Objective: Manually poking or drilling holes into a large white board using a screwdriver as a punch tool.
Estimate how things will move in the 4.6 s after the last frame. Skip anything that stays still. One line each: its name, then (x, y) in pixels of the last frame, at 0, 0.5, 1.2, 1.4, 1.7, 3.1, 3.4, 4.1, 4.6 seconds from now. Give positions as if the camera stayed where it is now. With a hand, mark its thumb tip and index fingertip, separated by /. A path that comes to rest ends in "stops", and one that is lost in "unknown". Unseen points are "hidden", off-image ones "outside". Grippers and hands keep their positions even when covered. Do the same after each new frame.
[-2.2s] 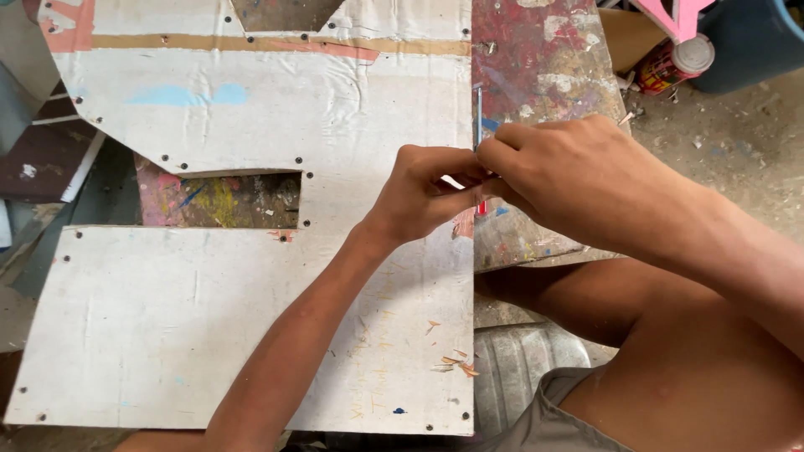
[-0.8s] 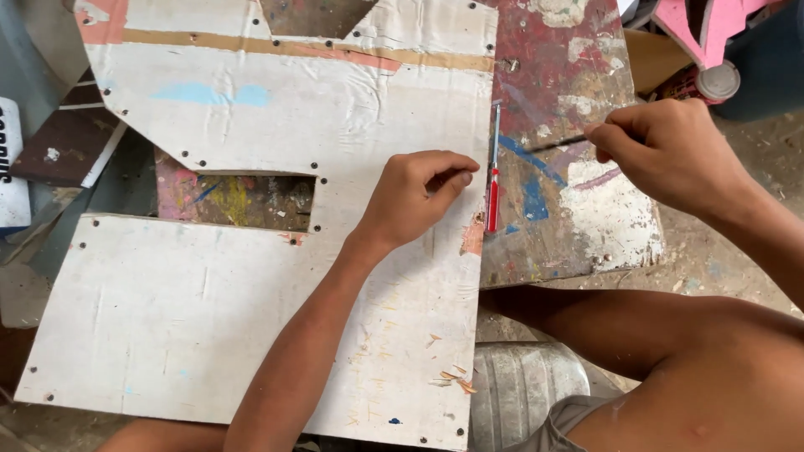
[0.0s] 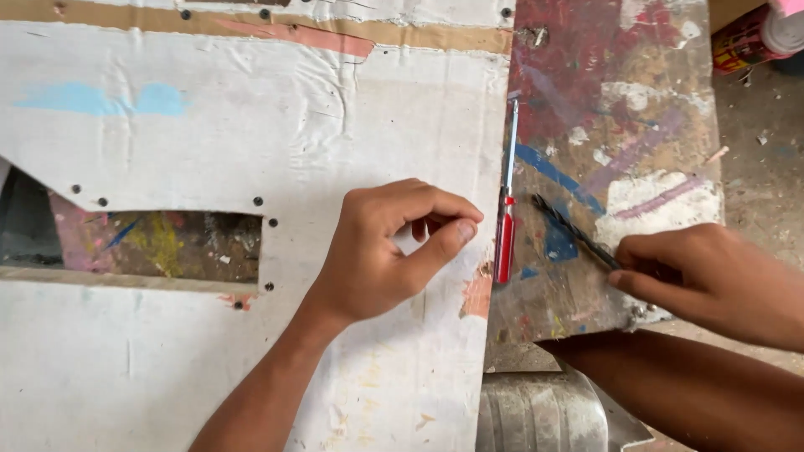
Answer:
black twist drill bit: (579, 236) (579, 245) (537, 222) (535, 213) (539, 205) (544, 134) (541, 138) (325, 233) (275, 209)
red-handled screwdriver: (507, 195) (507, 195) (507, 195) (507, 195) (507, 195) (507, 195) (507, 195) (507, 195) (455, 216)
left hand: (466, 234)/(480, 223) (469, 253)/(477, 243) (391, 63)/(402, 43) (268, 168)/(273, 158) (248, 234)/(252, 220) (450, 241)/(449, 220) (451, 236)/(449, 223) (424, 278)/(418, 269) (279, 218)/(267, 216)
right hand: (621, 277)/(652, 298) (620, 290)/(649, 309) (580, 255)/(601, 276) (576, 243)/(596, 263) (570, 242)/(596, 261) (553, 149)/(577, 101) (553, 162)/(568, 169) (460, 186)/(476, 188) (471, 198)/(491, 213)

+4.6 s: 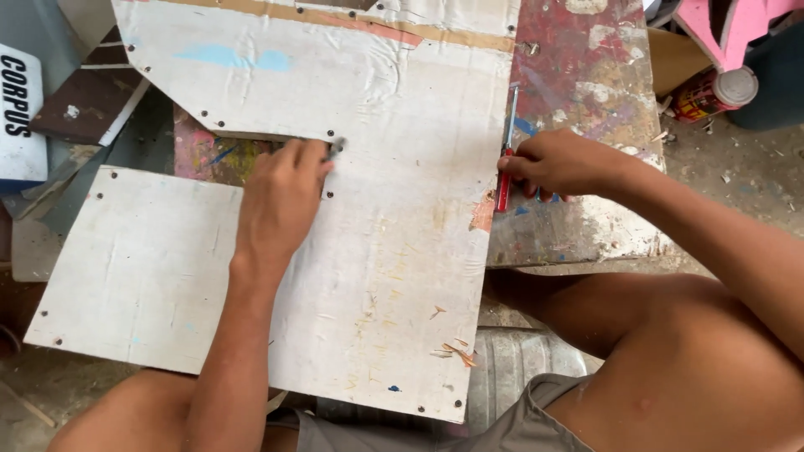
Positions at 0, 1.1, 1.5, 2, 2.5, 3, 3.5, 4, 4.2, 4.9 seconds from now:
black twist drill bit: (334, 149) (289, 172) stops
red-handled screwdriver: (507, 152) (556, 123) (565, 132) (559, 137) (560, 138) (561, 125) (553, 145) (550, 151) (552, 151) (547, 156)
small black screw: hidden (488, 188) (507, 186) (504, 188) (504, 190) stops
left hand: (333, 161)/(322, 159) (483, 193)/(491, 182) (499, 191)/(508, 183) (495, 195)/(501, 174) (496, 198)/(503, 173) (496, 197)/(504, 170) (496, 196)/(503, 169) (497, 196)/(506, 170) (496, 197)/(505, 170) (500, 195)/(508, 184)
right hand: (506, 165)/(521, 183) (583, 117)/(586, 82) (585, 116)/(595, 81) (575, 128)/(589, 90) (586, 131)/(586, 94) (571, 135)/(570, 104) (583, 142)/(573, 110) (583, 150)/(572, 113) (583, 152)/(571, 116) (595, 160)/(567, 122)

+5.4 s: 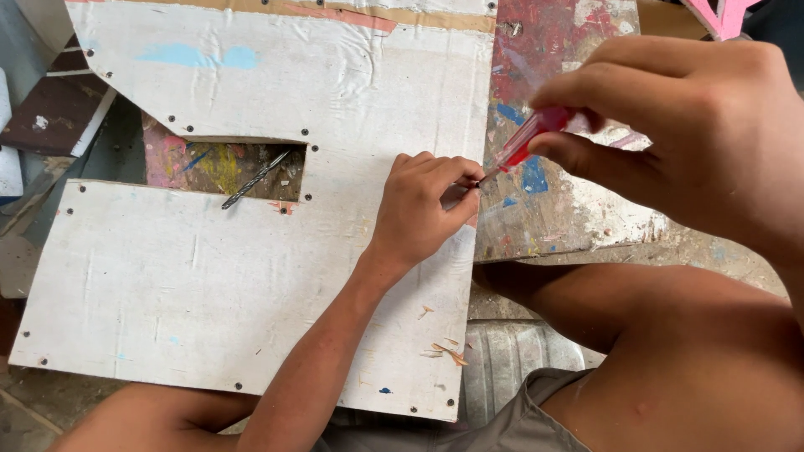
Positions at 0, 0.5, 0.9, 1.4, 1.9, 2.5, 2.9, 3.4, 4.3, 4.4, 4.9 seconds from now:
red-handled screwdriver: (514, 151) (514, 152) (515, 157) (517, 158) (512, 151) (500, 161) (500, 166) (499, 167) (484, 185) (495, 170) (509, 154)
right hand: (543, 140)/(545, 103) (572, 157)/(537, 115) (555, 175)/(515, 113) (525, 172)/(510, 92) (516, 166)/(499, 85) (532, 163)/(519, 127) (558, 168)/(532, 128) (547, 179)/(520, 137) (530, 196)/(507, 167) (502, 164)/(573, 166) (531, 139)/(571, 120)

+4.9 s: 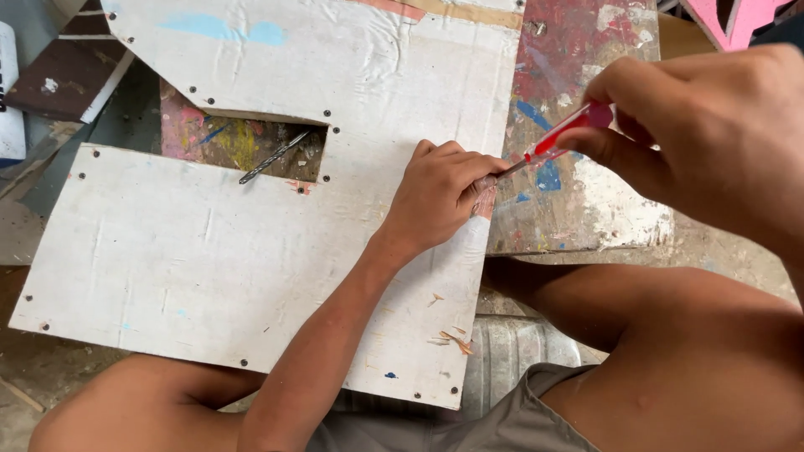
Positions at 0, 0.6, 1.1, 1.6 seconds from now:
red-handled screwdriver: (548, 146) (535, 153) (532, 149) (544, 149)
left hand: (493, 184)/(507, 171) (481, 173)/(504, 169) (477, 180)/(505, 167) (478, 184)/(508, 169)
right hand: (573, 132)/(614, 117) (557, 125)/(630, 142) (546, 116)/(614, 138) (539, 127)/(608, 143)

